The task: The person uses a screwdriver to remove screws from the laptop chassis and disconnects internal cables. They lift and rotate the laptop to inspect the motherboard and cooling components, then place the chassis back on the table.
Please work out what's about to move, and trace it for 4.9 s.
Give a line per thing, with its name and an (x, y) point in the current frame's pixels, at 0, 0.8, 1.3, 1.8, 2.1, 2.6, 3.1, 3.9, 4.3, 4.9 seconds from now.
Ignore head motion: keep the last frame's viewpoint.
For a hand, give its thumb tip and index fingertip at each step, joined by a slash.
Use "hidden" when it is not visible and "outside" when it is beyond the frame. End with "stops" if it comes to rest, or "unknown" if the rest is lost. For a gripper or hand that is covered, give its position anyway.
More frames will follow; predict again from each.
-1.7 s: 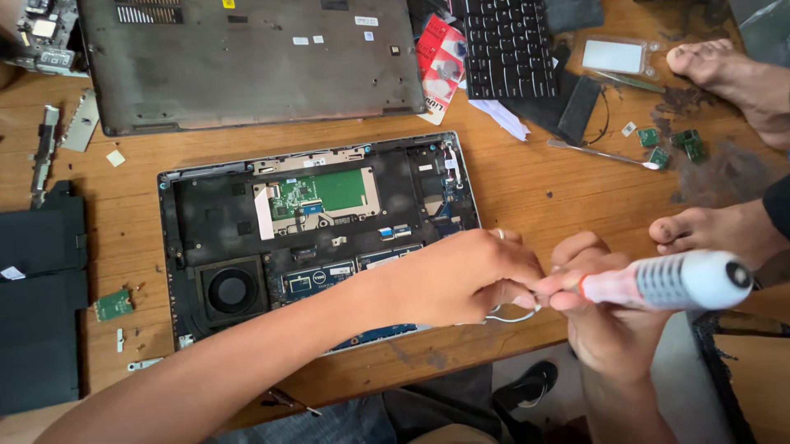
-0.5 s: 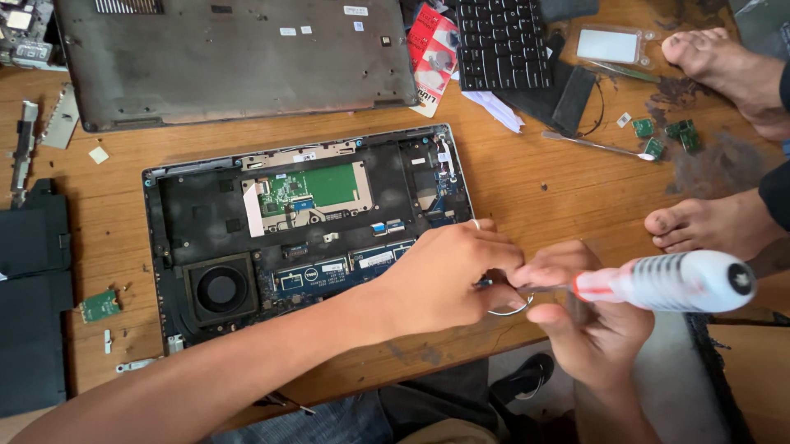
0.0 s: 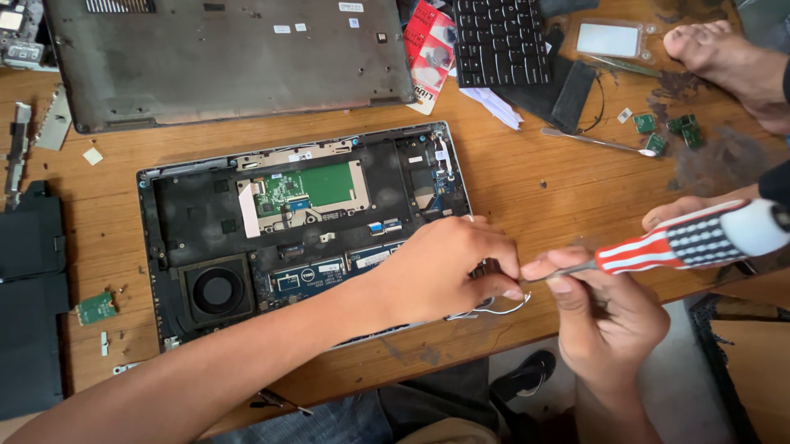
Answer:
stars-and-stripes screwdriver: (632, 254) (713, 230) (721, 217) (726, 241) (733, 258) (683, 301) (632, 276) (629, 294) (635, 312) (608, 332)
tiny black screw: hidden (519, 278) (535, 276) (533, 267) (532, 262) (530, 255) stops
left hand: (511, 299)/(507, 283) (503, 284)/(519, 278) (521, 284)/(534, 278) (518, 264)/(522, 260) (532, 247)/(541, 247) (518, 296)/(511, 289) (492, 307)/(502, 302) (497, 312)/(501, 301) (497, 311)/(501, 302) (514, 336)/(524, 318)
right hand: (560, 273)/(561, 257) (642, 253)/(651, 229) (668, 237)/(674, 219) (729, 242)/(742, 234) (722, 259)/(734, 248) (591, 303)/(596, 291) (553, 289)/(555, 278) (554, 298)/(546, 282) (595, 324)/(616, 290) (546, 342)/(546, 304)

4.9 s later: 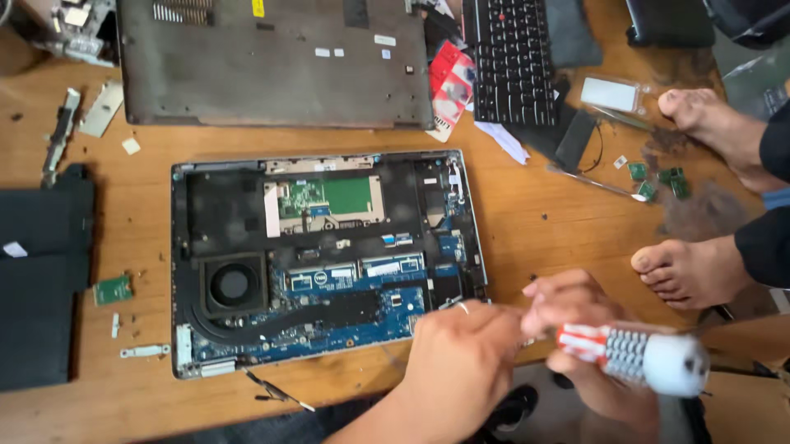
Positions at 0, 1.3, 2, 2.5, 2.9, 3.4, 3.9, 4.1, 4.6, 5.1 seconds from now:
stars-and-stripes screwdriver: (605, 348) (609, 327) (639, 291) (676, 294) (621, 289) (614, 316) (583, 297) (603, 319) (593, 336) (591, 331)
left hand: (514, 349)/(525, 332) (505, 328)/(512, 314) (484, 311)/(491, 300) (474, 298)/(475, 293) (496, 320)/(491, 310) (497, 321)/(484, 316) (491, 320)/(481, 311) (496, 325)/(489, 312) (491, 327)/(488, 315) (496, 326)/(482, 315)
right hand: (546, 355)/(547, 319) (516, 323)/(529, 313) (563, 299)/(569, 279) (609, 300)/(614, 284) (545, 298)/(546, 290) (563, 335)/(573, 296) (570, 326)/(530, 313) (511, 333)/(521, 308) (516, 335)/(511, 324) (523, 327)/(525, 320)

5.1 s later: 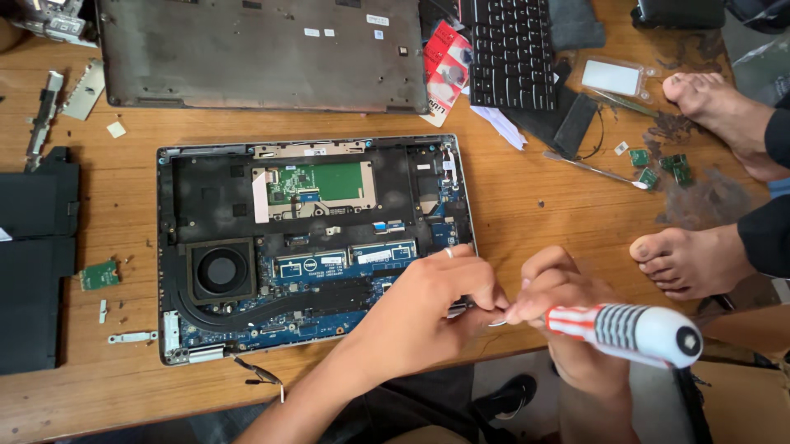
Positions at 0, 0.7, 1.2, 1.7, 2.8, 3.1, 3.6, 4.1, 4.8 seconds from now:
stars-and-stripes screwdriver: (592, 324) (605, 318) (596, 305) (601, 301) (691, 299) (734, 269) (567, 209) (600, 205) (158, 294)
left hand: (496, 319)/(481, 308) (504, 317)/(486, 306) (508, 316)/(488, 304) (506, 316)/(490, 302) (499, 282)/(506, 271) (524, 263)/(516, 256) (451, 267)/(477, 246) (145, 368)/(135, 349) (124, 368)/(114, 340)
right hand: (523, 320)/(525, 313) (535, 327)/(542, 308) (527, 331)/(528, 298) (536, 322)/(532, 293) (717, 312)/(718, 289) (676, 275)/(672, 265) (591, 248)/(595, 234) (589, 233)/(589, 211) (132, 322)/(112, 325)

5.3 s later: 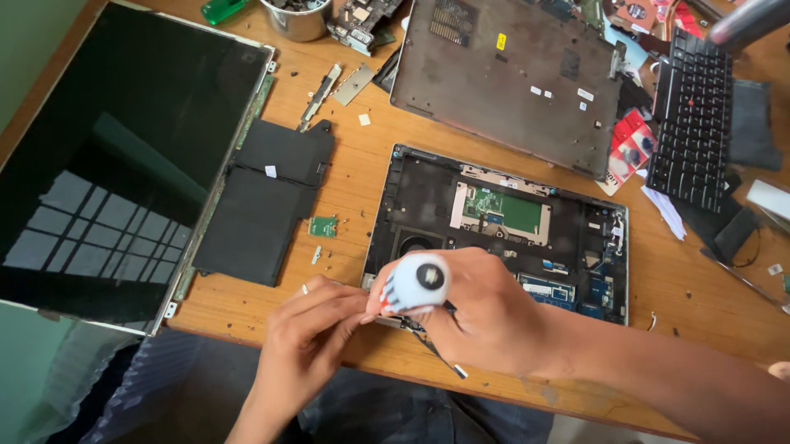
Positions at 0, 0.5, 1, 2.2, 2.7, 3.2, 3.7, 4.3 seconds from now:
stars-and-stripes screwdriver: (402, 289) (407, 277) (415, 303) (357, 332) (364, 359) (360, 356) (342, 317) (345, 305)
left hand: (368, 317)/(369, 302) (368, 315)/(370, 304) (367, 319)/(374, 301) (366, 326)/(361, 317) (370, 331)/(350, 324) (358, 332)/(352, 318) (358, 332)/(348, 314) (355, 324)/(347, 307)
right hand: (395, 300)/(385, 299) (395, 295)/(387, 287) (414, 309)/(389, 307) (383, 330)/(380, 306) (385, 363)/(380, 346) (385, 358)/(378, 338) (392, 332)/(384, 315) (399, 316)/(377, 299)

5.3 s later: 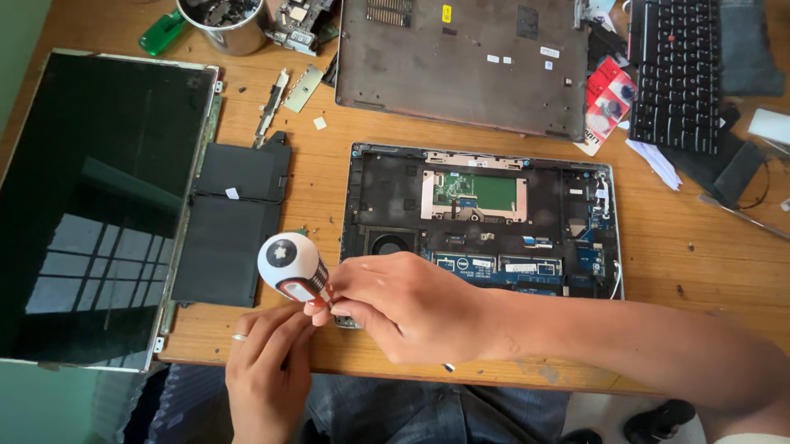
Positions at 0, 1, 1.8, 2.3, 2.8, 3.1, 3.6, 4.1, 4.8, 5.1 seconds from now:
stars-and-stripes screwdriver: (300, 274) (270, 369) (297, 326) (301, 341) (304, 352) (299, 348) (298, 379) (307, 376) (316, 347) (300, 377)
left hand: (304, 326)/(308, 308) (340, 328)/(336, 314) (320, 334)/(320, 314) (331, 332)/(320, 318) (336, 331)/(321, 319) (331, 332)/(327, 320) (336, 343)/(338, 325) (336, 348)/(334, 332) (333, 335)/(324, 323) (345, 332)/(329, 325)
right hand: (344, 309)/(326, 306) (325, 357)/(317, 338) (328, 339)/(326, 316) (331, 344)/(324, 322) (349, 340)/(329, 340) (337, 350)/(317, 334) (308, 429)/(301, 346) (335, 387)/(285, 369) (384, 325)/(280, 365) (351, 374)/(334, 345)

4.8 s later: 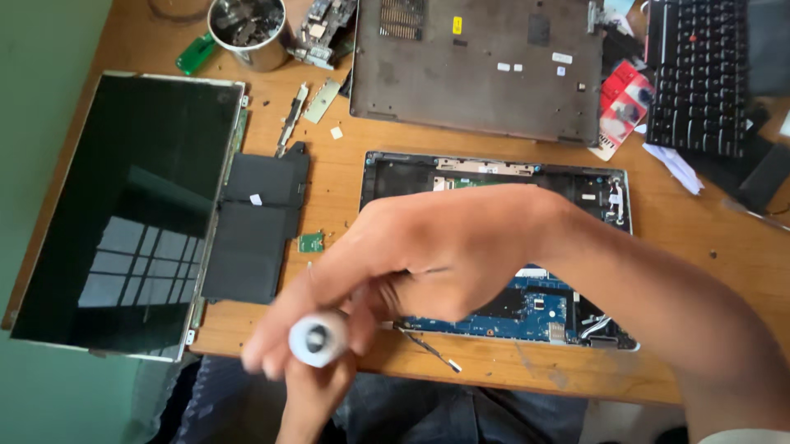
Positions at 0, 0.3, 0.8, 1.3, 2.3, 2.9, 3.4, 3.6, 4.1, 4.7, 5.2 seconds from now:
stars-and-stripes screwdriver: (321, 337) (310, 362) (325, 360) (314, 341) (398, 219) (649, 193) (716, 233) (723, 210) stops
open laptop chassis: (496, 250) (496, 250) (496, 250) (496, 250) (496, 250) (496, 250) (496, 250) (496, 250) (510, 242) (492, 244) (492, 250)
left hand: (349, 332)/(341, 321) (361, 331)/(346, 323) (352, 344)/(344, 337) (350, 335)/(349, 319) (344, 329)/(344, 313) (308, 321)/(311, 307) (337, 338)/(334, 319) (356, 342)/(340, 307) (429, 329)/(381, 228) (417, 331)/(357, 258) (415, 342)/(346, 267)
right hand: (384, 320)/(286, 350) (356, 365)/(340, 337) (349, 364)/(334, 353) (349, 342)/(321, 328) (363, 276)/(356, 269) (672, 242)/(671, 230) (743, 284)/(752, 270) (719, 256)/(726, 240) (587, 184)/(594, 150) (484, 172)/(527, 152) (464, 165)/(519, 153)

